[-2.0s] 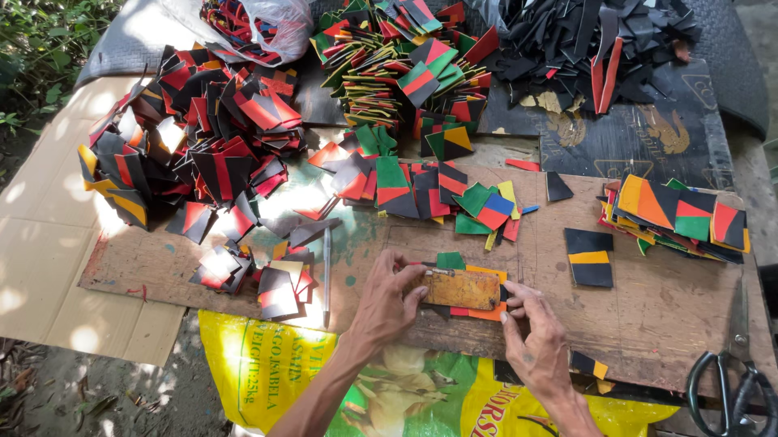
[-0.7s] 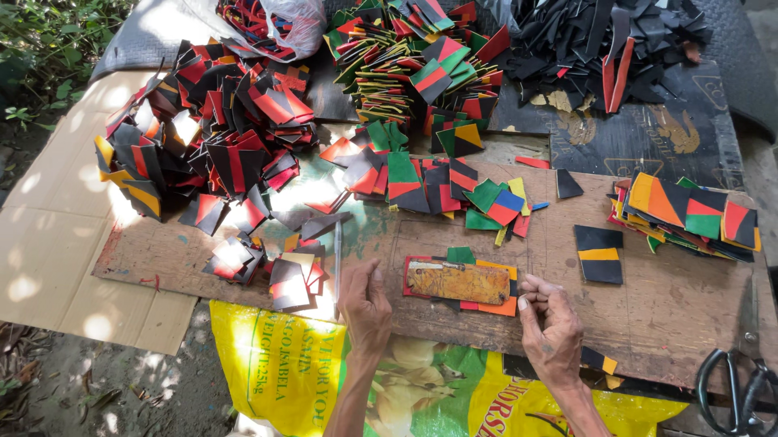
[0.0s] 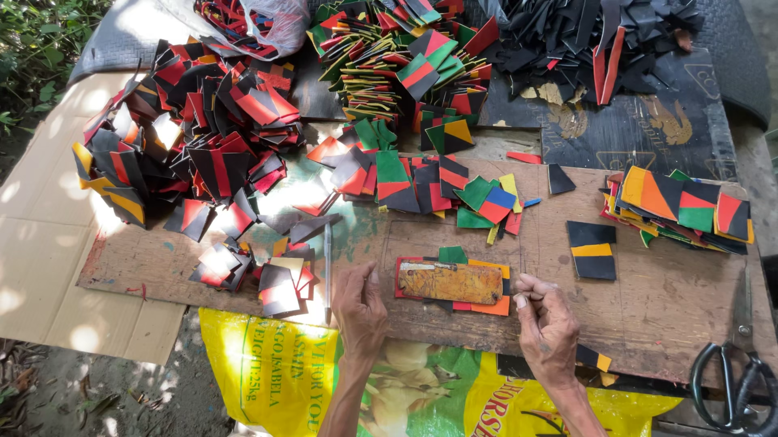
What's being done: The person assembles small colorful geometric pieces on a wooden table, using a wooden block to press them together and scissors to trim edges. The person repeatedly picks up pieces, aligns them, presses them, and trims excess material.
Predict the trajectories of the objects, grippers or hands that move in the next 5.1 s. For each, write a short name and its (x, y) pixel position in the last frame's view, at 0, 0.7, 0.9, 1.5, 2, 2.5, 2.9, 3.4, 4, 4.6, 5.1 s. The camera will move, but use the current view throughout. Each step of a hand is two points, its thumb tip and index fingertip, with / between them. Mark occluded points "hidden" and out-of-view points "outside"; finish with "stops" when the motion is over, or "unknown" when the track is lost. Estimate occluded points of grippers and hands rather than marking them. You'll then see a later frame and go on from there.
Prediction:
worn yellow-brown rectangular block: (451, 283) (451, 283) (451, 283) (443, 281) (497, 270) (563, 322) (575, 320) stops
red piece with black edge stripe: (399, 278) (399, 278) (399, 278) (399, 278) (399, 278) (415, 282) (506, 312) (564, 289) (491, 289) (484, 286) (483, 287)
green, red and black piece: (452, 256) (452, 256) (452, 256) (452, 256) (452, 256) (452, 256) (452, 256) (452, 256) (452, 256) (446, 278) (444, 279)
yellow, black and orange striped piece: (494, 301) (494, 301) (494, 301) (494, 301) (494, 301) (494, 301) (494, 301) (530, 300) (406, 318) (417, 339) (413, 337)
left hand: (373, 273)/(374, 262) (375, 273)/(374, 263) (375, 274)/(374, 263) (393, 280)/(391, 257) (394, 274)/(388, 250) (420, 289)/(396, 256) (484, 297)/(494, 271) (492, 288)/(499, 265) (400, 282)/(402, 281) (429, 300)/(426, 281) (410, 298)/(409, 282)
right hand: (520, 299)/(523, 278) (519, 299)/(522, 278) (518, 299)/(521, 279) (455, 305)/(455, 261) (520, 287)/(527, 272) (577, 330)/(591, 316) (516, 320)/(518, 286) (581, 300)/(583, 283) (513, 318)/(519, 269) (488, 314)/(493, 263) (492, 318)/(502, 256)

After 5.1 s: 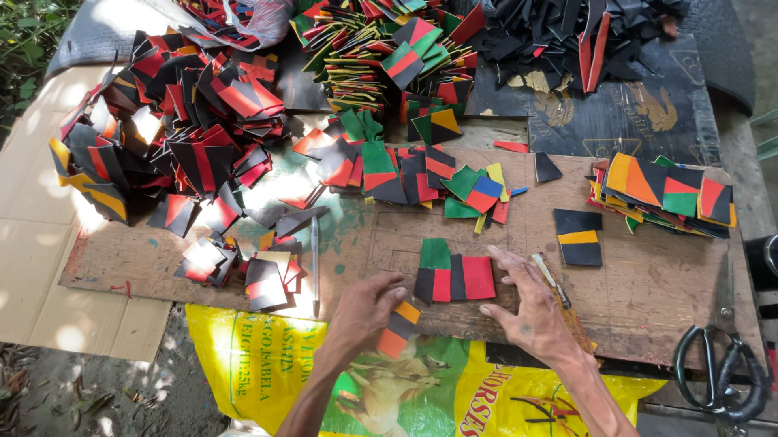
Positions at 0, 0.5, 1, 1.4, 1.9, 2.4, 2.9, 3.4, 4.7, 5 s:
yellow, black and orange striped piece: (399, 329) (376, 327) (386, 337) (377, 320) (363, 292) (363, 292) (363, 292) (363, 292) (389, 270) (391, 271)
left hand: (400, 291)/(400, 276) (382, 295)/(384, 280) (392, 310)/(398, 294) (414, 282)/(397, 262) (418, 270)/(432, 247) (433, 254)/(437, 243) (433, 251)/(437, 240) (435, 251)/(440, 239) (387, 272)/(388, 256) (371, 262)/(388, 254)
right hand: (483, 311)/(492, 248) (481, 311)/(487, 251) (480, 307)/(488, 253) (473, 308)/(470, 277) (474, 305)/(471, 279) (470, 305)/(469, 277) (465, 301)/(469, 274) (463, 301)/(468, 274) (432, 302)/(423, 272) (432, 302)/(422, 274)

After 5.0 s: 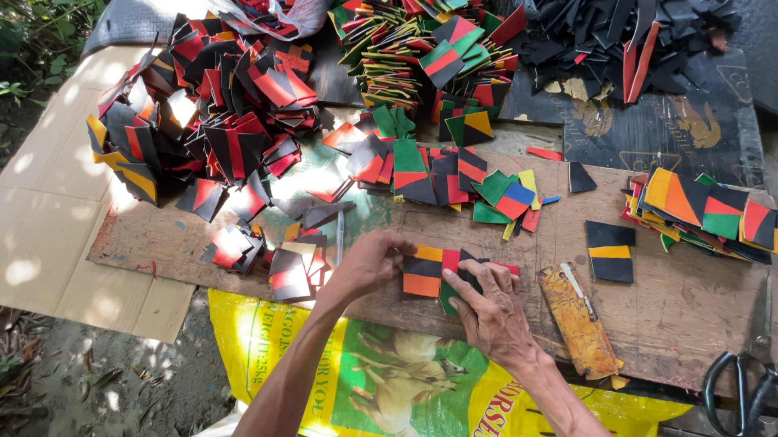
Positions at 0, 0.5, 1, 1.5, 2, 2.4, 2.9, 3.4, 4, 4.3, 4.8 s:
yellow, black and orange striped piece: (423, 271) (420, 272) (390, 250) (419, 272) (416, 272) (415, 269) (406, 262) (383, 253) stops
left hand: (393, 259)/(410, 252) (399, 259)/(407, 250) (379, 236)/(381, 225) (406, 259)/(411, 244) (403, 253)/(408, 239) (398, 236)/(405, 237) (391, 248)/(390, 234) (390, 263)/(378, 227) (252, 209)/(253, 200) (253, 209)/(230, 196) (220, 205)/(210, 196)

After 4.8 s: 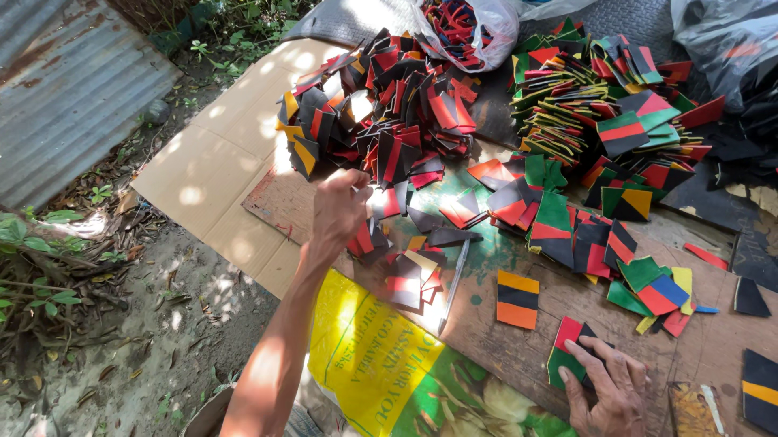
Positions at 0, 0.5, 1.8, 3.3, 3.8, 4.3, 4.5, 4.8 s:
small red and black piece: hidden hidden (372, 234) (548, 333) (551, 336) (548, 334) (538, 350) (553, 349)
left hand: (372, 196)/(366, 185) (482, 351)/(479, 336) (376, 246)/(364, 220) (522, 329)/(517, 341) (526, 331)/(516, 349) (519, 331)/(511, 327) (515, 332)/(521, 317) (527, 335)/(534, 320)
right hand: (564, 373)/(570, 345) (565, 373)/(572, 346) (561, 376)/(569, 349) (566, 381)/(573, 353) (566, 382)/(573, 348) (565, 382)/(574, 347) (567, 384)/(576, 351) (580, 383)/(586, 357)

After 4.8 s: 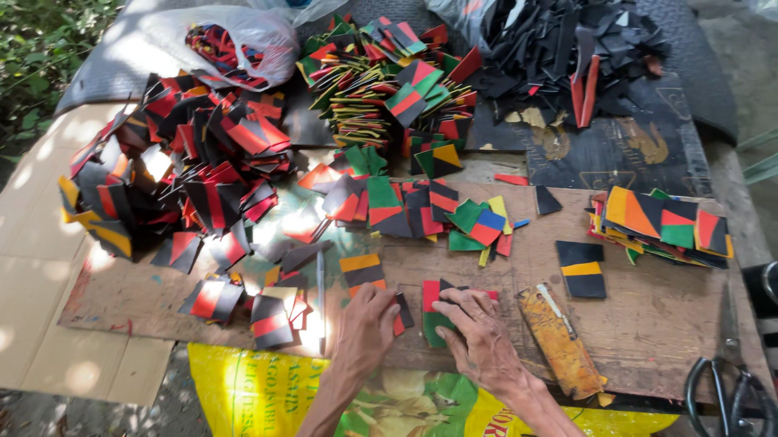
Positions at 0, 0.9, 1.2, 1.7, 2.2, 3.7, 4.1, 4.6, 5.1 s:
red piece with black edge stripe: (490, 296) (476, 311) (476, 311) (477, 310) (501, 313) (421, 302) stops
green, red and black piece: (435, 312) (437, 312) (437, 312) (437, 311) (441, 312) (455, 314) stops
small red and black piece: (400, 316) hidden hidden (346, 303) stops
left hand: (396, 307)/(396, 291) (375, 299)/(378, 274) (359, 294)/(358, 272) (437, 348)/(418, 301) (445, 352)/(429, 309) (402, 300)/(405, 260) (406, 322)/(415, 268) (403, 330)/(415, 265) (401, 320)/(414, 270)
right hand: (445, 328)/(440, 304) (479, 238)/(486, 208) (500, 229)/(502, 213) (488, 332)/(488, 291) (497, 320)/(500, 289) (451, 355)/(450, 302) (452, 353)/(451, 297) (454, 353)/(453, 293) (452, 353)/(455, 290)

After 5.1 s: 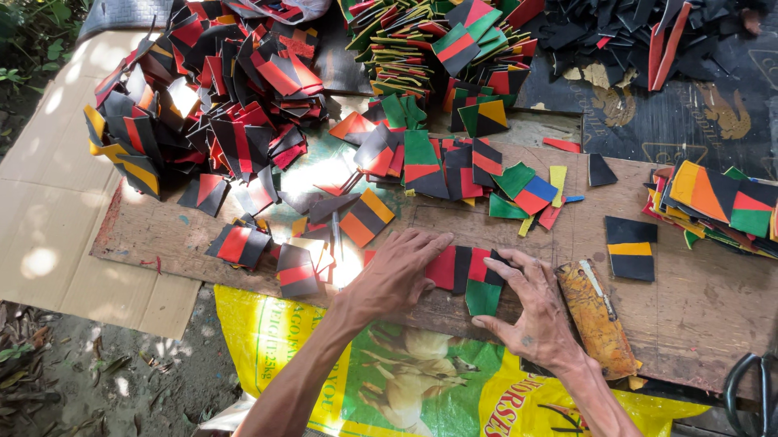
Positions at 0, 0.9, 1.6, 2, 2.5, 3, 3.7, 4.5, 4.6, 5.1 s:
green, red and black piece: (485, 283) (486, 283) (486, 283) (488, 281) (490, 280) (486, 292) (494, 308) (494, 308) (494, 308) (504, 285)
yellow, black and orange striped piece: (366, 218) (366, 218) (366, 218) (366, 218) (366, 218) (366, 218) (372, 216) (518, 286) (527, 293) (539, 287)
left hand: (428, 286)/(447, 235) (433, 287)/(455, 232) (429, 288)/(456, 237) (428, 292)/(454, 261) (441, 290)/(456, 262) (469, 290)/(458, 263) (370, 216)/(361, 185) (496, 258)/(497, 244) (511, 265)/(511, 251) (483, 299)/(498, 262)
right hand: (480, 323)/(491, 260) (480, 323)/(493, 254) (477, 324)/(486, 262) (476, 324)/(484, 268) (475, 322)/(482, 270) (480, 308)/(477, 277) (525, 303)/(522, 283) (552, 296)/(554, 267) (547, 296)/(554, 265) (560, 294)/(564, 267)

